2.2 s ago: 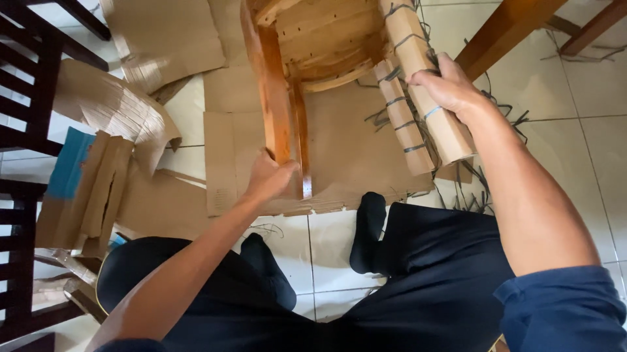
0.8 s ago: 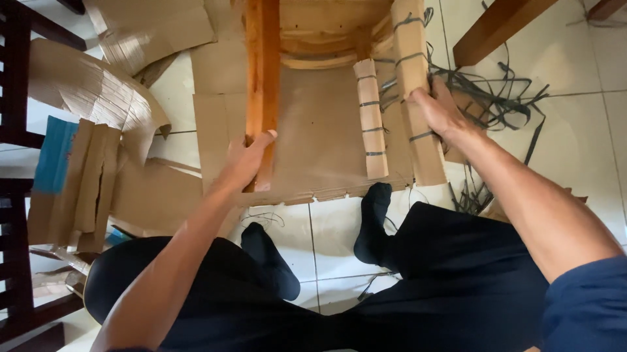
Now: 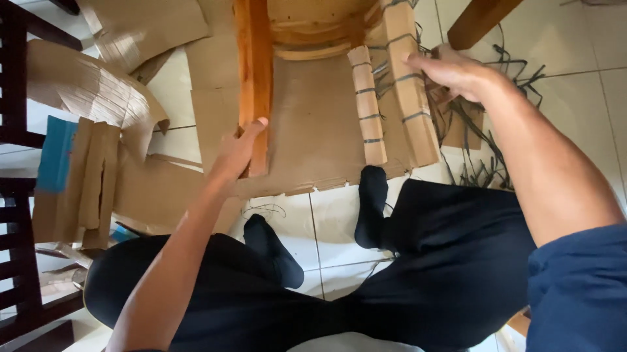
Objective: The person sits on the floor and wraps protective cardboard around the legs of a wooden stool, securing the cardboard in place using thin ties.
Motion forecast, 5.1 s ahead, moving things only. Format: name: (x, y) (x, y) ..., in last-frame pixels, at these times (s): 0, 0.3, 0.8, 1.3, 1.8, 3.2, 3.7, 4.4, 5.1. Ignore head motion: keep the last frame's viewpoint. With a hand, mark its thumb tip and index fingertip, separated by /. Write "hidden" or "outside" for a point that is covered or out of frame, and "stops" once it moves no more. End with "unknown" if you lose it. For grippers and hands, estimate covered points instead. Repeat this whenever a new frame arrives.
round wooden stool: (318, 20) (321, 18) (326, 1) stops
long curled brown cardboard strip: (101, 184) (101, 184) (101, 184) (101, 184) (101, 184) (101, 184) (79, 178) (249, 68) (265, 97)
left hand: (259, 122)/(262, 138) (256, 120)/(257, 135) (252, 126)/(257, 134) (249, 160)/(270, 169) (301, 188)/(311, 187) (107, 239)/(104, 235) (95, 235)/(86, 227) (193, 179)/(204, 122) (233, 88)/(234, 109)
right hand: (403, 62)/(434, 56) (415, 50)/(442, 39) (444, 144)/(468, 102) (442, 273)/(437, 262) (522, 270)/(549, 273) (312, 179)/(311, 179) (311, 176)/(310, 170) (264, 53)/(211, 54) (276, 104)/(291, 116)

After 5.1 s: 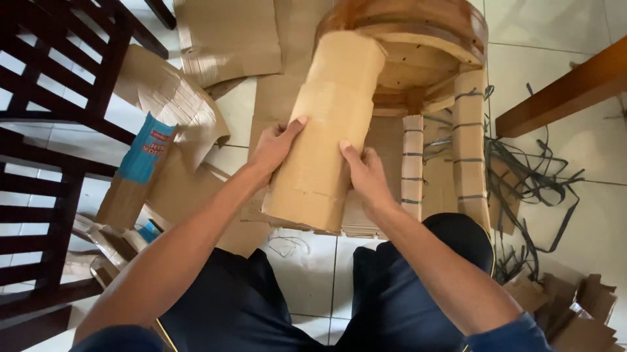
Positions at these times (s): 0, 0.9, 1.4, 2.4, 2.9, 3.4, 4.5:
left hand: (303, 120)/(296, 137) (342, 130)/(334, 141) (358, 107)/(328, 107) (331, 68)/(336, 83) (319, 67)/(323, 79) (313, 84)/(319, 102) (330, 85)/(320, 101)
right hand: (341, 142)/(347, 154) (343, 129)/(341, 132) (340, 132)/(328, 148) (326, 149)/(324, 167) (331, 146)/(327, 168) (343, 132)/(327, 146) (347, 139)/(325, 154)

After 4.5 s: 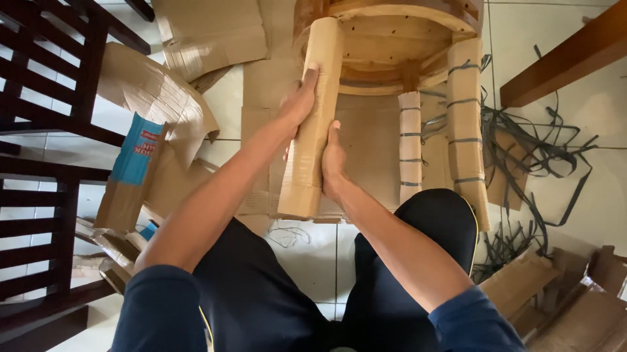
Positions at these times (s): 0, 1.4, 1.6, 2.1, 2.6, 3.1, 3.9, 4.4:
long curled brown cardboard strip: (313, 117) (314, 125) (314, 126) (322, 128) (319, 135) (317, 138) (316, 119) (314, 119)
left hand: (315, 65)/(308, 83) (320, 58)/(312, 74) (311, 60)/(318, 76) (306, 61)/(313, 80) (309, 64)/(317, 83) (317, 60)/(327, 76) (311, 50)/(317, 58) (302, 72)/(329, 98)
right hand: (337, 120)/(316, 137) (339, 94)/(330, 100) (341, 94)/(323, 102) (349, 95)/(345, 112) (345, 102)/(330, 118) (331, 105)/(313, 122) (305, 158)/(293, 158) (307, 159)/(292, 164)

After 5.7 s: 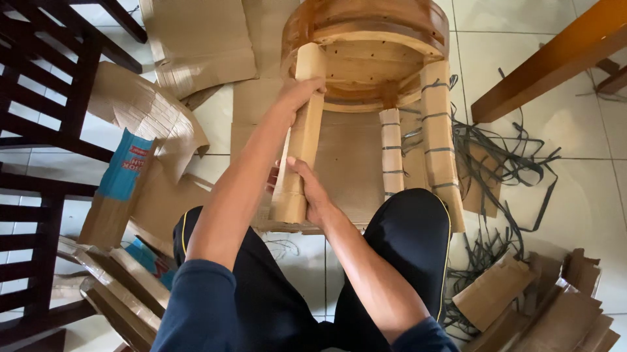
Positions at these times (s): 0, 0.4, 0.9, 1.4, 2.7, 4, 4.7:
long curled brown cardboard strip: (302, 132) (304, 133) (303, 131) (314, 119) (309, 113) (311, 115) (335, 140)
thin dark tie strip: hidden hidden hidden hidden (444, 288) (500, 162) hidden
left hand: (324, 92)/(309, 84) (324, 90)/(305, 77) (326, 74)/(311, 76) (320, 70)/(306, 84) (323, 82)/(321, 81) (327, 93)/(313, 99) (342, 119)/(331, 125)
right hand: (285, 157)/(279, 163) (291, 164)/(281, 166) (292, 166)/(279, 168) (300, 156)/(289, 156) (451, 284)/(460, 291) (503, 161)/(507, 154) (441, 99)/(461, 107)

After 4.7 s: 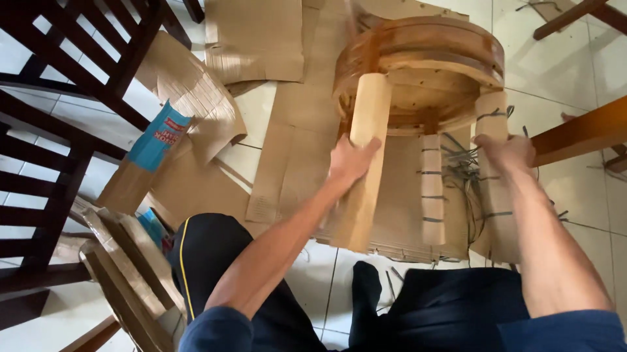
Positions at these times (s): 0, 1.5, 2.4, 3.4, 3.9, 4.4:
round wooden stool: (423, 88) (393, 86) (389, 81) (390, 70) (396, 76) (396, 77)
long curled brown cardboard strip: (362, 161) (366, 165) (362, 162) (367, 144) (371, 145) (382, 155)
thin dark tie strip: hidden (406, 142) hidden (386, 162) (394, 117) hidden
left hand: (376, 143)/(359, 144) (371, 137)/(351, 145) (358, 133)/(351, 145) (344, 131)/(353, 137) (355, 136)/(357, 148) (359, 135)/(361, 146)
right hand: (478, 139)/(496, 150) (389, 161)/(398, 151) (344, 187)/(367, 173) (352, 202)/(378, 163) (353, 175)/(383, 133) (353, 142)/(392, 124)

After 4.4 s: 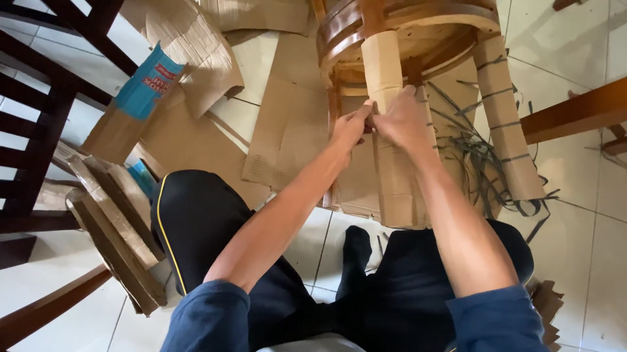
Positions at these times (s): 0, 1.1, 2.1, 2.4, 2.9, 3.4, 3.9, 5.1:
round wooden stool: (416, 44) (415, 50) (418, 62) (424, 54) (423, 53) (420, 59) (413, 57) (414, 68)
left hand: (370, 105)/(370, 118) (360, 44)/(381, 59) (356, 50)/(371, 74) (385, 59)/(393, 75) (368, 76)/(371, 85) (400, 174)/(392, 177) (385, 182)/(385, 184) (413, 193)/(376, 168)
right hand: (362, 113)/(403, 97) (369, 120)/(375, 115) (370, 105)/(372, 105) (373, 105)/(374, 95) (371, 102)/(377, 102) (371, 93)/(372, 91) (368, 97)/(373, 94) (366, 89)/(369, 91)

